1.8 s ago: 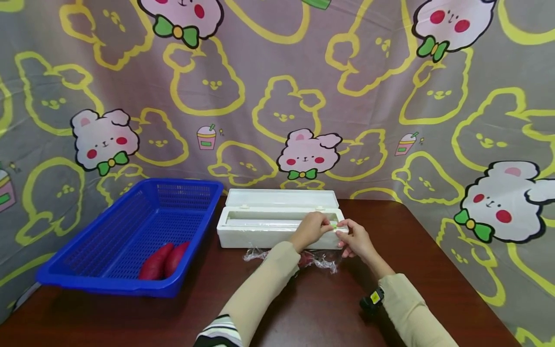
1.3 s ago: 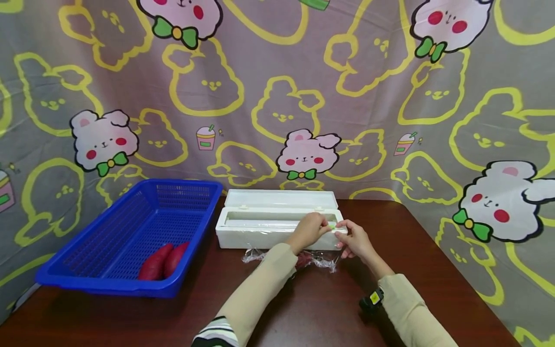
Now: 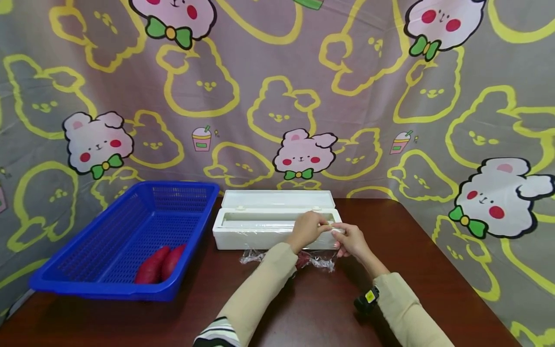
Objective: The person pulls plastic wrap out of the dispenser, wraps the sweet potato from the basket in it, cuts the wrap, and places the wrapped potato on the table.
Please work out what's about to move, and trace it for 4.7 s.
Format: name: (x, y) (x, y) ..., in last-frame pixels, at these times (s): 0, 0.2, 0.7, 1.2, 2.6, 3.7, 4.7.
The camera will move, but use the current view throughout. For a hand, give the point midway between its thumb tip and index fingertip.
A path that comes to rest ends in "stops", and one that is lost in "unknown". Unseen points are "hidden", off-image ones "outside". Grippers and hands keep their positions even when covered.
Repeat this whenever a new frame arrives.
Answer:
left hand: (331, 229) (330, 229) (327, 228) (326, 229) (324, 228) (322, 227) (318, 228)

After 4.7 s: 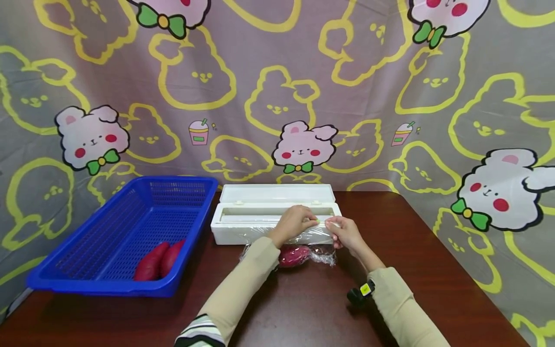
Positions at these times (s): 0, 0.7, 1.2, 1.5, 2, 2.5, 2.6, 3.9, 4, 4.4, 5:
sheet of clear plastic wrap: (297, 246) (297, 246) (297, 246) (297, 246) (297, 246) (297, 246) (297, 246) (306, 255) (306, 254) (299, 257) (298, 261)
green slide cutter: (317, 222) (285, 219) (260, 216) (252, 217) (231, 216) hidden hidden (229, 217) stops
left hand: (318, 223) (287, 220) (261, 219) (252, 218) (231, 216) (233, 211) (240, 209) (282, 237) (284, 241) (290, 249) (286, 257)
right hand: (325, 224) (331, 222) (332, 222) (332, 222) (336, 220) (340, 216) (340, 216) (344, 243) (339, 239) (314, 240) (309, 265)

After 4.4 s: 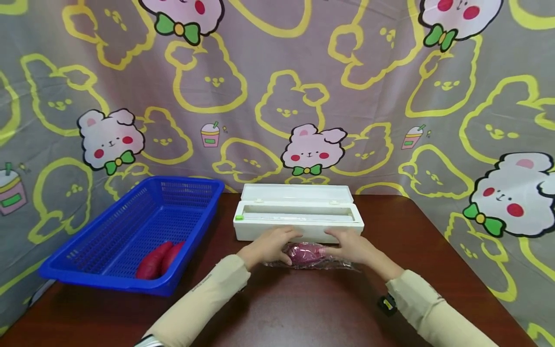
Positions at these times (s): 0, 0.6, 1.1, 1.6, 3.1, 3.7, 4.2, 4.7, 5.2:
red sweet potato: (305, 254) (306, 258) (308, 285) (311, 293) (311, 267) (309, 259) (308, 258) (310, 262) (326, 252)
sheet of clear plastic wrap: (307, 255) (306, 260) (306, 286) (310, 293) (310, 268) (309, 260) (309, 258) (310, 262) (326, 252)
left hand: (297, 250) (294, 258) (293, 285) (293, 292) (287, 264) (292, 258) (298, 259) (299, 263) (298, 256)
right hand: (322, 242) (317, 266) (323, 286) (328, 300) (326, 276) (320, 265) (319, 256) (319, 262) (339, 252)

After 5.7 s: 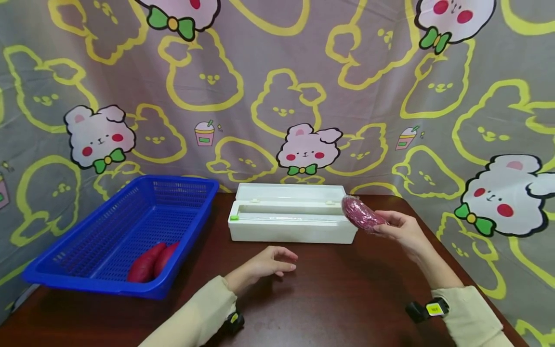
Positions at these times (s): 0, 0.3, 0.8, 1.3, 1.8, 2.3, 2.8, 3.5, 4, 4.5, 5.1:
red sweet potato: (363, 216) (379, 216) (384, 223) (385, 225) stops
sheet of clear plastic wrap: (363, 216) (379, 216) (384, 223) (385, 225) stops
left hand: (296, 264) (296, 267) (297, 269) (297, 270) (273, 232) (256, 218) (256, 222) (255, 222) (256, 213) (258, 207) (257, 203)
right hand: (374, 221) (385, 218) (389, 228) (390, 233) (376, 214) (343, 216) (338, 223) (332, 221) (335, 209) (333, 205) (335, 202)

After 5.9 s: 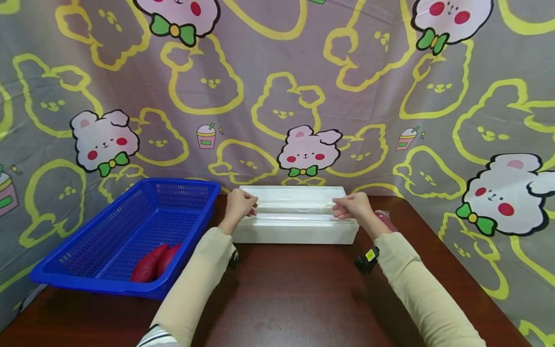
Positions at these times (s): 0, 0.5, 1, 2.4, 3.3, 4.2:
sheet of clear plastic wrap: (295, 207) (295, 206) (293, 205) (293, 199) (293, 195) (293, 190)
left hand: (257, 200) (256, 198) (254, 196) (252, 191) (251, 183) (252, 176)
right hand: (334, 201) (334, 201) (334, 198) (334, 186) (336, 180) (338, 172)

